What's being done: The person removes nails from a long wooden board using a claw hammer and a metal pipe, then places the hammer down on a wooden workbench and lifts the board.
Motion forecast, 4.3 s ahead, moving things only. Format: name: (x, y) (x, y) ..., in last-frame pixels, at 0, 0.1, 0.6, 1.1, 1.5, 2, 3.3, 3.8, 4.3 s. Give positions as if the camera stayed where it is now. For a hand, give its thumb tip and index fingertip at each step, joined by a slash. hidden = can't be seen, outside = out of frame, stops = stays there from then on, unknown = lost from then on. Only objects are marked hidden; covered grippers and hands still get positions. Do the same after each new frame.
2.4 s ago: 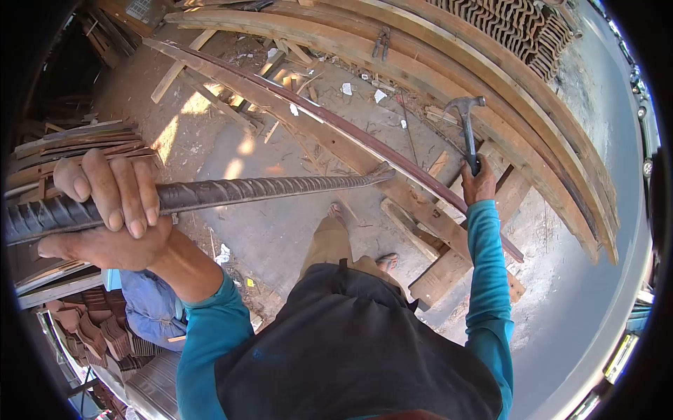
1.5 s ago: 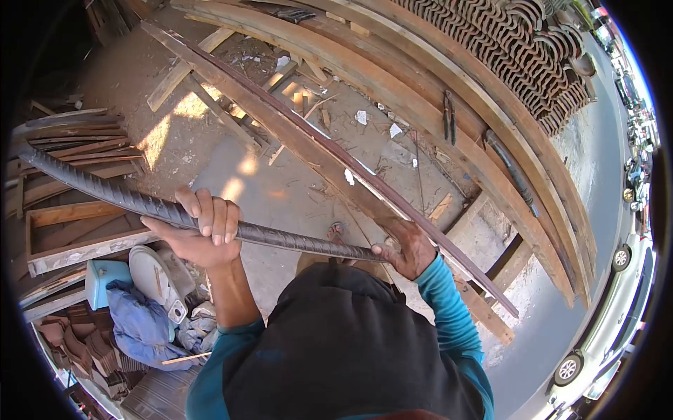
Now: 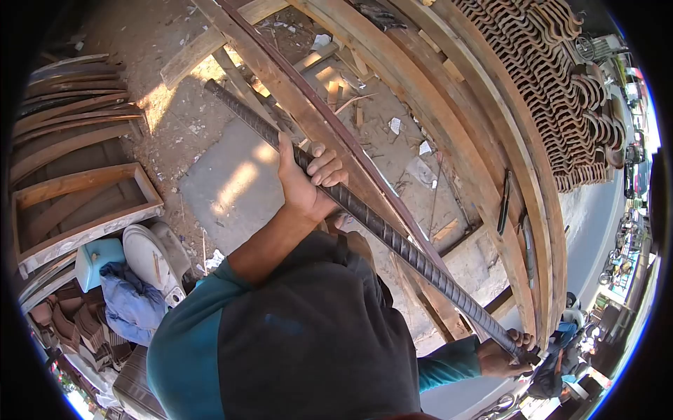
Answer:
ribbed steel crowbar: (363, 213) (367, 202) (419, 153) (357, 45) (303, 46) (298, 27) (297, 46) stops
thick long wooden beam: (342, 168) (342, 168) (342, 168) (342, 168) (286, 127) (288, 128) (291, 126) (298, 148) (305, 167)
thin long reddish wooden board: (357, 155) (357, 155) (357, 155) (357, 155) (306, 113) (309, 114) (302, 110) (279, 154) (292, 181)
left hand: (281, 133)/(314, 155) (297, 121)/(332, 146) (383, 89)/(392, 103) (309, 37)/(308, 44) (277, 77)/(261, 81) (281, 77)/(259, 79) (271, 63)/(273, 61) (257, 117)/(285, 114) (273, 133)/(275, 127)
right hand: (530, 370)/(535, 345) (527, 377)/(527, 351) (568, 382)/(568, 348) outside (278, 5)/(286, 3) outside (299, 79)/(317, 80) (285, 130)/(286, 123) (328, 170)/(334, 162)

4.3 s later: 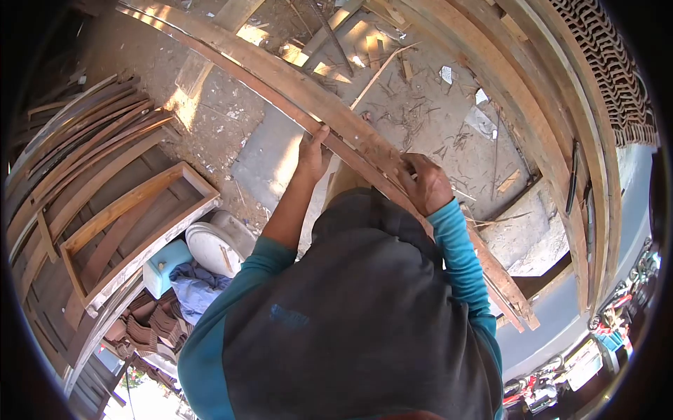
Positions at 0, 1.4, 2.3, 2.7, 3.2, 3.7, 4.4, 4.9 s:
claw hammer with pipe handle: (590, 226) (590, 226) (590, 226) (585, 205) (591, 218) (581, 206) (572, 224) (512, 166)
thick long wooden beam: (363, 142) (392, 176) (414, 194) (412, 164) (388, 137) stops
thin long reddish wooden board: (352, 160) (384, 199) (410, 219) (407, 185) (373, 153) stops
left hand: (326, 128)/(327, 117) (328, 116)/(334, 122) (358, 130)/(358, 125) (438, 185)/(434, 179) (340, 201)/(334, 201) (294, 202)/(293, 205) (338, 170)/(334, 170) (296, 190)/(296, 191)
right hand: (400, 171)/(405, 158) (568, 218)/(570, 220) (580, 251)/(588, 253) (587, 219)/(590, 215) (597, 233)/(597, 237) (573, 208)/(574, 219) (567, 218)/(567, 213) (504, 175)/(494, 160)

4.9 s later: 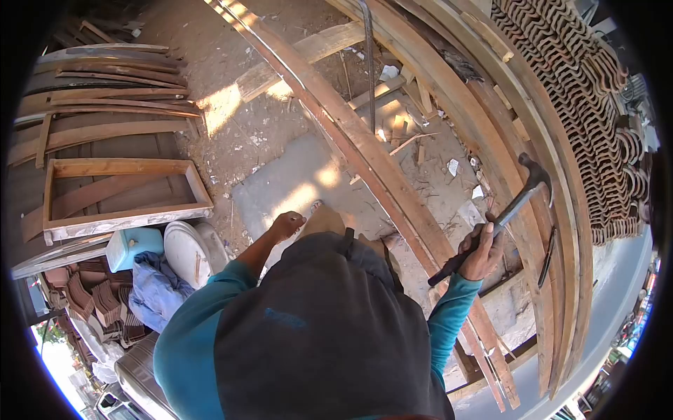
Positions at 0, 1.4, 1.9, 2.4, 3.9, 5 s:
claw hammer with pipe handle: (501, 220) (333, 40) (297, 91) (288, 92) outside (300, 121)
thick long wooden beam: (381, 163) (381, 163) (312, 90) (298, 72) stops
left hand: (305, 220)/(303, 222) (253, 108)/(249, 104) (292, 45)/(290, 38) (294, 39)/(292, 37) (293, 37)/(290, 42) (297, 41)/(296, 42)
right hand: (494, 224)/(488, 217) (319, 44)/(326, 62) (291, 105)/(302, 119) (279, 107)/(288, 118) outside (298, 138)/(295, 156)

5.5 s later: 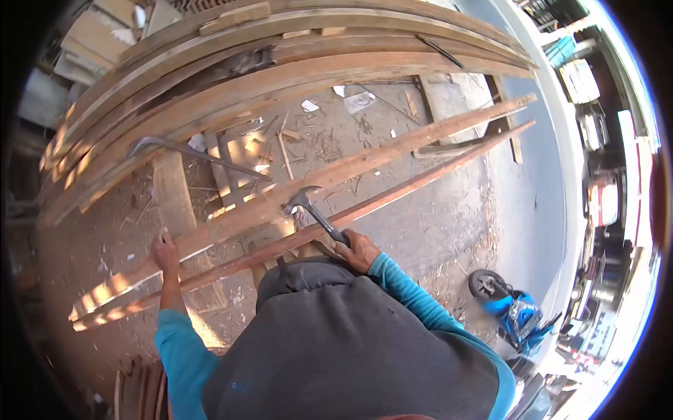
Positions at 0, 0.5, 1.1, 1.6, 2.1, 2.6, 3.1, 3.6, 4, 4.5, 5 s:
claw hammer with pipe handle: (324, 223) (356, 224) (349, 250) (365, 252) (458, 223) (470, 210) (488, 174) (524, 183) (477, 196) (468, 205) (484, 187)
thick long wooden beam: (305, 189) (337, 176) (299, 164) (334, 148) (419, 130) stops
thin long reddish wooden board: (313, 231) (313, 231) (313, 231) (313, 231) (353, 191) (355, 194) (343, 209) (344, 210) (348, 216) (359, 202) (357, 197)
left hand: (167, 230)/(167, 237) (233, 236)/(224, 207) (208, 209)/(206, 191) (217, 208)/(209, 184) (400, 208)/(383, 180) (401, 203)/(386, 194) (403, 201)/(391, 190) (400, 201)/(390, 184) (396, 207)/(384, 190) (415, 199)/(400, 186) (413, 193)/(396, 185)
right hand: (333, 244)/(343, 240) (351, 249)/(360, 253) (347, 274)/(354, 274) (367, 274)/(370, 275) (457, 245)/(458, 247) (464, 226)/(460, 233) (482, 188)/(486, 191) (507, 179)/(506, 179) (473, 205)/(475, 213) (465, 217)/(465, 224) (485, 203)/(480, 209)

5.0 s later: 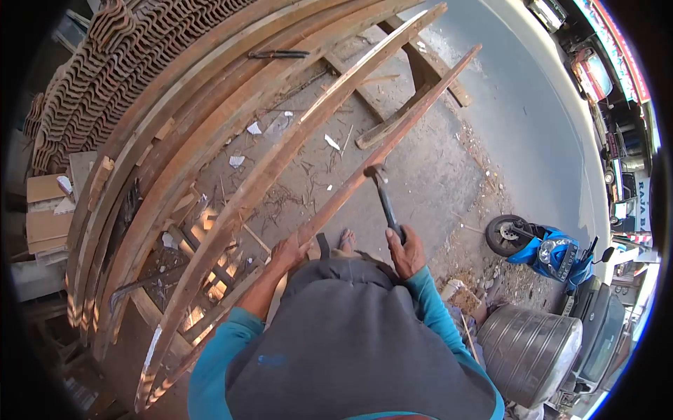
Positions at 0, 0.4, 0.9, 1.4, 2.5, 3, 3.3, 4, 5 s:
claw hammer with pipe handle: (386, 206) (367, 210) (420, 221) (474, 209) (482, 123) (486, 91) (496, 52) (477, 64) (500, 56)
thin long reddish wooden board: (313, 228) (306, 235) (315, 236) (433, 169) (442, 88) (453, 82) (454, 83) (454, 79) (460, 75)
left hand: (313, 244)/(298, 238) (312, 245)/(298, 236) (297, 266)/(282, 260) (377, 185)/(363, 170) (420, 105)/(403, 98) (442, 99)/(431, 96) (441, 103)/(430, 98) (442, 99)/(434, 96) (442, 98)/(433, 93)
right hand: (388, 232)/(395, 234) (372, 230)/(385, 228) (418, 239)/(424, 248) (471, 222)/(468, 229) (478, 128)/(479, 138) (488, 97)/(488, 106) (499, 60)/(500, 67) (486, 70)/(488, 72) (500, 61)/(497, 63)

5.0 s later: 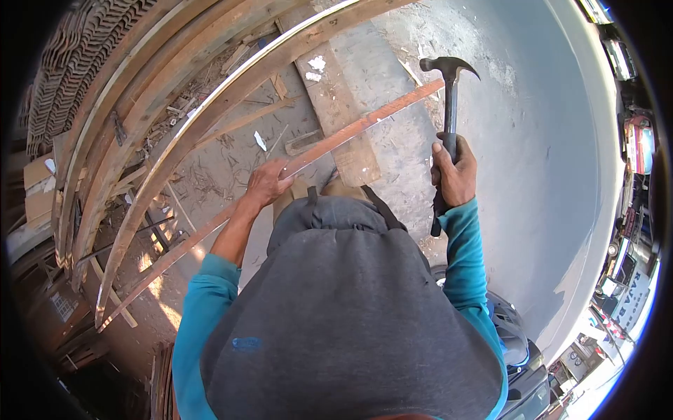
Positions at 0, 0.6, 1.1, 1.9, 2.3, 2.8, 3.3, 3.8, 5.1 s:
claw hammer with pipe handle: (450, 126) (449, 154) (426, 98) (380, 124) (372, 128) (249, 196) (171, 236) (172, 240) (121, 289)
thin long reddish wooden board: (240, 205) (243, 188) (235, 194) (223, 197) (221, 198) (197, 217) (174, 243) (174, 246) (164, 252)
left hand: (294, 178)/(287, 165) (293, 162)/(282, 158) (295, 166)/(284, 159) (289, 171)/(280, 163) (288, 169)/(280, 161) (283, 171)/(277, 149) (221, 179)/(223, 166) (156, 264)/(159, 263) (150, 256)/(157, 254)
right hand: (435, 144)/(440, 136) (437, 159)/(439, 149) (434, 68)/(430, 77) (382, 101)/(383, 114) (395, 106)/(390, 119) (243, 199)/(256, 207) (165, 249)/(187, 244) (164, 234)/(178, 227) (104, 278)/(113, 277)

